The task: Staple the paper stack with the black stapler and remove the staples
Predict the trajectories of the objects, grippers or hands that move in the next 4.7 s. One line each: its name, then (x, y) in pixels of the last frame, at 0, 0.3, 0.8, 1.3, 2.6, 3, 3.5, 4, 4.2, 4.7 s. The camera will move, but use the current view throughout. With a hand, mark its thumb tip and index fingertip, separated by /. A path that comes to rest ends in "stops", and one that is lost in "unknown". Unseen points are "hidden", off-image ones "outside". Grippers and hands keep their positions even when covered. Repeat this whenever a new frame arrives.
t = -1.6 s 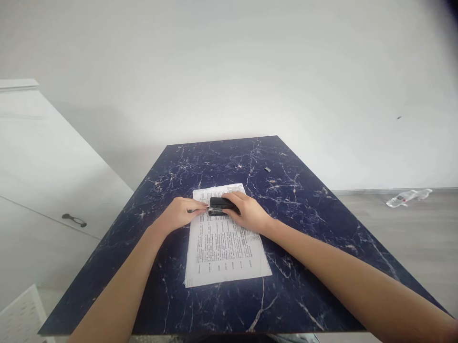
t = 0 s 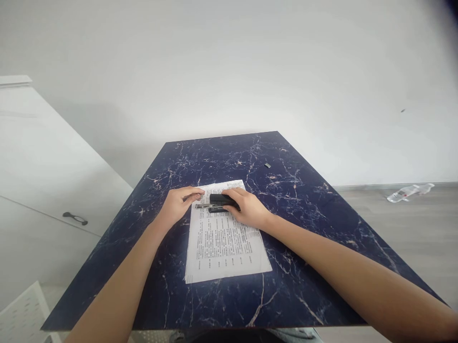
black stapler: (223, 202) (223, 202) (224, 202) (223, 202) (223, 212) (276, 188) (272, 203) (257, 219) (254, 222) (253, 224)
left hand: (199, 194)/(203, 193) (196, 191)/(202, 191) (207, 207)/(209, 206) (206, 206)/(209, 207) (216, 219)/(218, 198) (218, 199)/(217, 185) (207, 190)/(211, 191) stops
right hand: (226, 206)/(221, 196) (227, 206)/(222, 196) (227, 206)/(222, 196) (227, 206)/(222, 196) (226, 213)/(220, 204) (273, 191)/(271, 185) (272, 208)/(261, 200) (251, 212)/(254, 219) stops

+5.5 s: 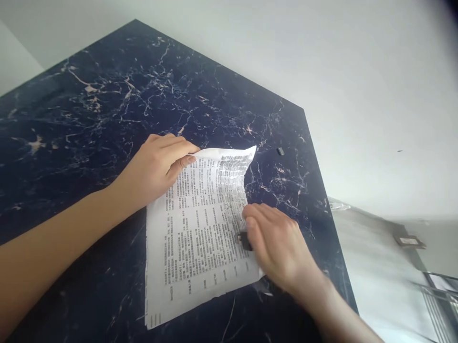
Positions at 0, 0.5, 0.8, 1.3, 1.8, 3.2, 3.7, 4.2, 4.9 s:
black stapler: (247, 241) (290, 217) (294, 197) (240, 225) (300, 210) (111, 171) (111, 171) (111, 171) (216, 176)
stack of printed paper: (201, 229) (206, 230) (203, 232) (210, 241) (267, 221) (124, 185) (127, 197) (196, 235) (194, 232)
left hand: (195, 158)/(201, 157) (198, 162)/(205, 147) (212, 192)/(219, 177) (179, 144)/(194, 151) (179, 148)/(189, 155) outside outside (183, 165)/(194, 166) (176, 171)/(191, 161)
right hand: (244, 224)/(245, 232) (287, 226)/(287, 219) (282, 199)/(287, 196) (235, 232)/(226, 209) (287, 217)/(281, 194) (98, 113)/(128, 88) (121, 139)/(104, 124) (220, 174)/(214, 172) (220, 183)/(213, 162)

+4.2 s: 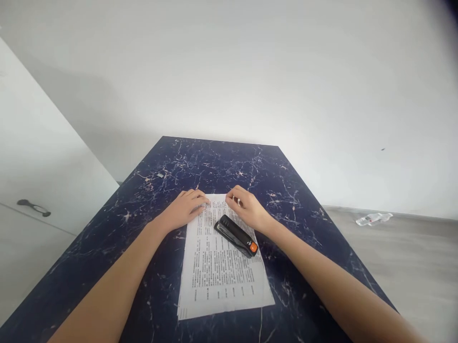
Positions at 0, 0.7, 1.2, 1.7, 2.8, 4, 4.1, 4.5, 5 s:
black stapler: (236, 236) (224, 207) (225, 209) (225, 207) (234, 201) (225, 211) stops
small strip of staples: hidden hidden hidden hidden hidden (246, 183) (260, 183) (263, 184) (264, 184)
left hand: (204, 206)/(211, 206) (201, 211)/(208, 203) (206, 220)/(209, 207) (206, 221)/(209, 204) (195, 190)/(197, 187) (167, 179)/(170, 186) (161, 182)/(161, 182) (167, 186)/(167, 178) (157, 187)/(159, 184)
right hand: (226, 205)/(223, 205) (228, 211)/(221, 199) (245, 205)/(232, 197) (243, 205)/(231, 193) (236, 209)/(231, 199) (252, 187)/(247, 188) (262, 183)/(259, 185) (266, 186)/(262, 185) (267, 186)/(263, 186)

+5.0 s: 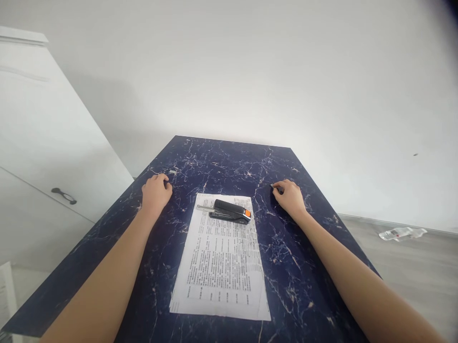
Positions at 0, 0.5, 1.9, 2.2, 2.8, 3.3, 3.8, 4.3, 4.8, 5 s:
small strip of staples: (172, 172) hidden hidden hidden (167, 174) (173, 184) (200, 188) (209, 197) hidden hidden
left hand: (168, 184)/(170, 181) (161, 184)/(159, 181) (177, 185)/(178, 175) (178, 185)/(179, 175) (177, 184)/(174, 176) (174, 184)/(177, 179) (197, 186)/(204, 186) (208, 197)/(214, 197) (207, 210)/(211, 207) (208, 211)/(211, 207)
right hand: (276, 189)/(272, 188) (275, 189)/(272, 188) (276, 189)/(273, 188) (275, 189)/(273, 188) (275, 189)/(273, 188) (276, 189)/(272, 189) (269, 187)/(266, 184) (234, 218)/(229, 204) stops

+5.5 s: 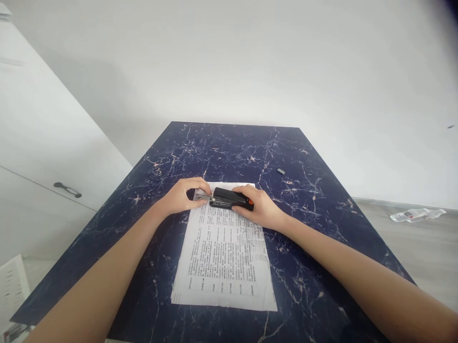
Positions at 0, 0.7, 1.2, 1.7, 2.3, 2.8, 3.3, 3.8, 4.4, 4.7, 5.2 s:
black stapler: (231, 199) (232, 198) (239, 199) (240, 198) (241, 199) (238, 202) (244, 198) (285, 186) (276, 211) (275, 214) (271, 215)
stack of printed paper: (225, 246) (225, 246) (225, 246) (225, 246) (225, 246) (225, 246) (225, 246) (225, 243) (214, 225) (219, 213) (224, 220)
left hand: (207, 201)/(210, 197) (200, 198)/(208, 194) (213, 200)/(218, 192) (214, 206)/(222, 198) (218, 206)/(222, 206) (223, 204)/(214, 194) (223, 203)/(220, 191) (216, 191)/(226, 183) (205, 179)/(218, 178) (201, 175)/(212, 173) (220, 190)/(221, 182)
right hand: (235, 208)/(231, 195) (237, 204)/(233, 193) (239, 205)/(237, 194) (240, 204)/(239, 192) (241, 203)/(240, 193) (239, 206)/(238, 194) (243, 204)/(245, 192) (284, 191)/(283, 181) (273, 218)/(262, 206) (269, 221)/(259, 211) (258, 219)/(256, 213)

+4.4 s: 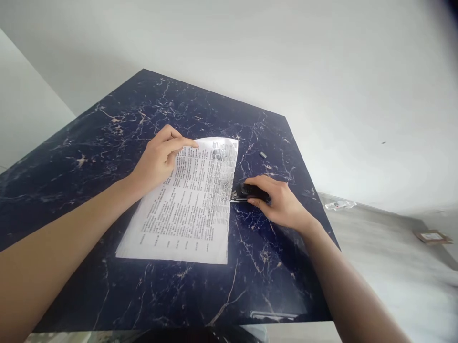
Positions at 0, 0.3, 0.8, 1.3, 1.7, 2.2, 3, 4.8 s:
black stapler: (251, 192) (248, 195) (244, 196) (239, 194) (236, 193) (231, 196) (255, 188) hidden
stack of printed paper: (188, 202) (195, 189) (201, 198) stops
left hand: (182, 147)/(199, 148) (178, 141)/(193, 141) (200, 163)/(202, 154) (220, 222)/(232, 189) (223, 224)/(235, 192) (222, 224)/(235, 191) (217, 219)/(234, 188) outside
right hand: (252, 198)/(243, 186) (248, 201)/(239, 190) (239, 198)/(236, 191) (244, 182)/(244, 198) (242, 183)/(239, 197) (235, 187)/(236, 194) (260, 175)/(267, 190) unknown

